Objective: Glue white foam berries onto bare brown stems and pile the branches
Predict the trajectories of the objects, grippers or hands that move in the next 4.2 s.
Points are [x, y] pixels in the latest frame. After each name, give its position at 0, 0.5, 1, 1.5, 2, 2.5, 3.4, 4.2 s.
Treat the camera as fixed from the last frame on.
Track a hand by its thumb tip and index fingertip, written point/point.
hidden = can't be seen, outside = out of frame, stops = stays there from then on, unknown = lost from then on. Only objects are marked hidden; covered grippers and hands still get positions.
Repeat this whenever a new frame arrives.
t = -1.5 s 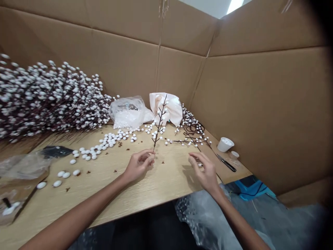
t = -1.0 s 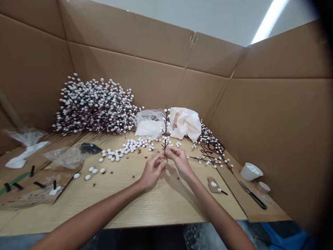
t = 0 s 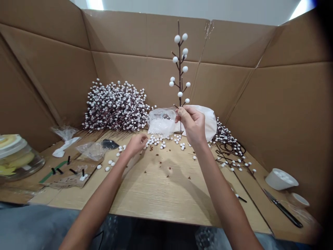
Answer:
brown stem with white berries: [180, 75] [198, 63] [210, 55] [216, 37] [199, 53] [193, 58] [194, 60] [194, 51]
white foam berry: hidden hidden [149, 134] [185, 98] [186, 98] [188, 99] [195, 101] [191, 99]
left hand: [149, 141]/[150, 142] [146, 147]/[148, 147] [150, 135]/[149, 132] [180, 97]/[181, 93] [182, 98]/[185, 95] [185, 98]/[186, 94] [196, 101]/[194, 97] [188, 98]/[188, 93]
right hand: [179, 109]/[176, 112] [192, 102]/[188, 103] [202, 97]/[198, 101] [210, 96]/[206, 100] [204, 99]/[198, 103] [201, 102]/[201, 109] [201, 101]/[198, 108] [200, 101]/[196, 107]

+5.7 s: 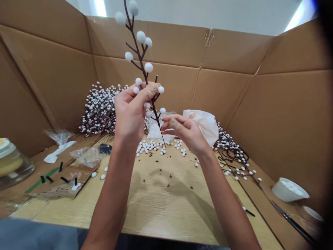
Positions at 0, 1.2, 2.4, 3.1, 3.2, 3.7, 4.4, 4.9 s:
brown stem with white berries: [146, 78] [158, 78] [195, 103] [191, 103] [191, 103] [188, 104] [165, 93] [157, 85]
white foam berry: hidden [166, 118] [207, 110] [199, 112] [199, 111] [194, 112] [174, 91] [167, 81]
left hand: [157, 85]/[154, 88] [168, 96]/[166, 101] [203, 120]/[193, 120] [201, 119]/[191, 121] [200, 120]/[190, 121] [192, 119]/[187, 120] [173, 103]/[169, 103] [149, 90]/[161, 95]
right hand: [168, 123]/[163, 123] [168, 121]/[166, 115] [208, 115]/[208, 106] [199, 116]/[202, 106] [198, 116]/[202, 106] [193, 116]/[197, 107] [181, 142]/[171, 127] [161, 156]/[160, 153]

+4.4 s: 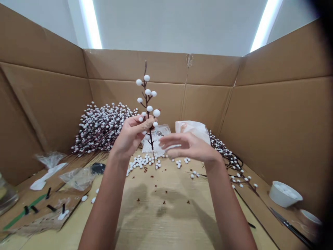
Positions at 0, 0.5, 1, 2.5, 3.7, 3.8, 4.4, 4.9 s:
brown stem with white berries: [148, 115] [143, 108] [130, 118] [125, 132] [164, 148] [165, 147] [161, 146] [159, 145]
white foam berry: [157, 112] [150, 104] hidden hidden hidden hidden hidden hidden
white foam berry: hidden hidden hidden hidden [180, 119] [179, 119] [176, 124] [172, 124]
left hand: [156, 122]/[154, 122] [136, 113]/[147, 115] [119, 109]/[119, 100] [130, 120]/[127, 120] [173, 129]/[171, 126] [174, 129]/[171, 127] [174, 131]/[170, 131] [171, 129]/[168, 130]
right hand: [167, 156]/[159, 142] [149, 172]/[149, 169] [144, 174]/[144, 173] [126, 181]/[124, 179] [182, 120]/[178, 115] [181, 122]/[178, 116] [178, 127]/[176, 120] [173, 127]/[172, 121]

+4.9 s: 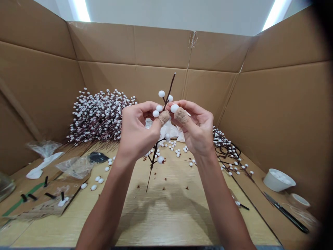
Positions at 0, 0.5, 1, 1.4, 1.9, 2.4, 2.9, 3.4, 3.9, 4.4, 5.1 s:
brown stem with white berries: [159, 133] [157, 132] [159, 133] [162, 134] [149, 145] [111, 138] [88, 142] [109, 146] [150, 153] [157, 154] [152, 158]
white foam berry: [174, 108] [170, 109] [173, 108] [173, 107] [157, 118] [118, 115] [99, 124] [123, 129] [165, 139] [171, 141] [168, 142]
white foam berry: hidden hidden hidden hidden hidden hidden hidden hidden [186, 102] [189, 103] [180, 109]
left hand: [173, 115]/[169, 116] [168, 115]/[167, 116] [175, 114]/[172, 116] [169, 119]/[167, 111] [156, 103]/[154, 103] [121, 92]/[120, 92] [93, 96]/[99, 98] [130, 104]/[133, 108] [176, 119]/[176, 121] [179, 120]/[180, 119] [178, 121]/[179, 120]
right hand: [175, 112]/[174, 105] [170, 113]/[170, 106] [173, 111]/[172, 106] [173, 109]/[172, 104] [157, 121]/[159, 113] [144, 127]/[145, 129] [118, 173]/[118, 172] [141, 126]/[140, 125] [189, 102]/[184, 99] [197, 105]/[188, 100] [182, 110]/[178, 108]

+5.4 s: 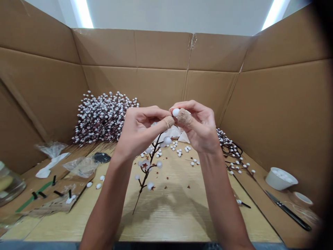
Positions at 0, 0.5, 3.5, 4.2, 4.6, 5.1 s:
white foam berry: [168, 141] [166, 133] hidden hidden hidden hidden
white foam berry: [176, 112] [171, 104] hidden hidden hidden hidden
brown stem with white berries: hidden hidden hidden hidden [239, 121] [223, 136]
left hand: [176, 121]/[180, 120] [171, 114]/[172, 112] [159, 109]/[148, 121] stops
right hand: [177, 113]/[177, 111] [190, 105]/[175, 99] [218, 131]/[218, 133] [216, 119]/[217, 123] [239, 115]/[237, 119] [222, 135]/[222, 138]

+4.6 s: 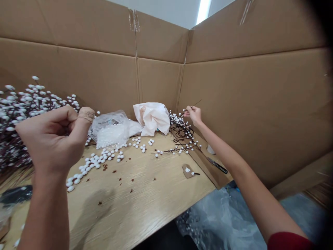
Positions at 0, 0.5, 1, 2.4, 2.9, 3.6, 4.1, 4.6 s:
brown stem with white berries: [187, 112] [178, 127] [185, 126] [189, 115] [165, 96] [131, 124] [118, 138] [125, 137]
left hand: [95, 119]/[75, 138] [94, 119]/[75, 138] [88, 116]/[71, 138] [84, 115]/[65, 140] [165, 156]/[167, 166] [143, 167]/[143, 170] [138, 167]/[137, 172] [139, 169]/[139, 172]
right hand: [187, 107]/[186, 110] [178, 126]/[177, 128] [187, 121]/[184, 122] [192, 117]/[188, 117] [166, 132]/[168, 113] [137, 159]/[134, 141] [139, 162]/[138, 143] [133, 161]/[134, 167]

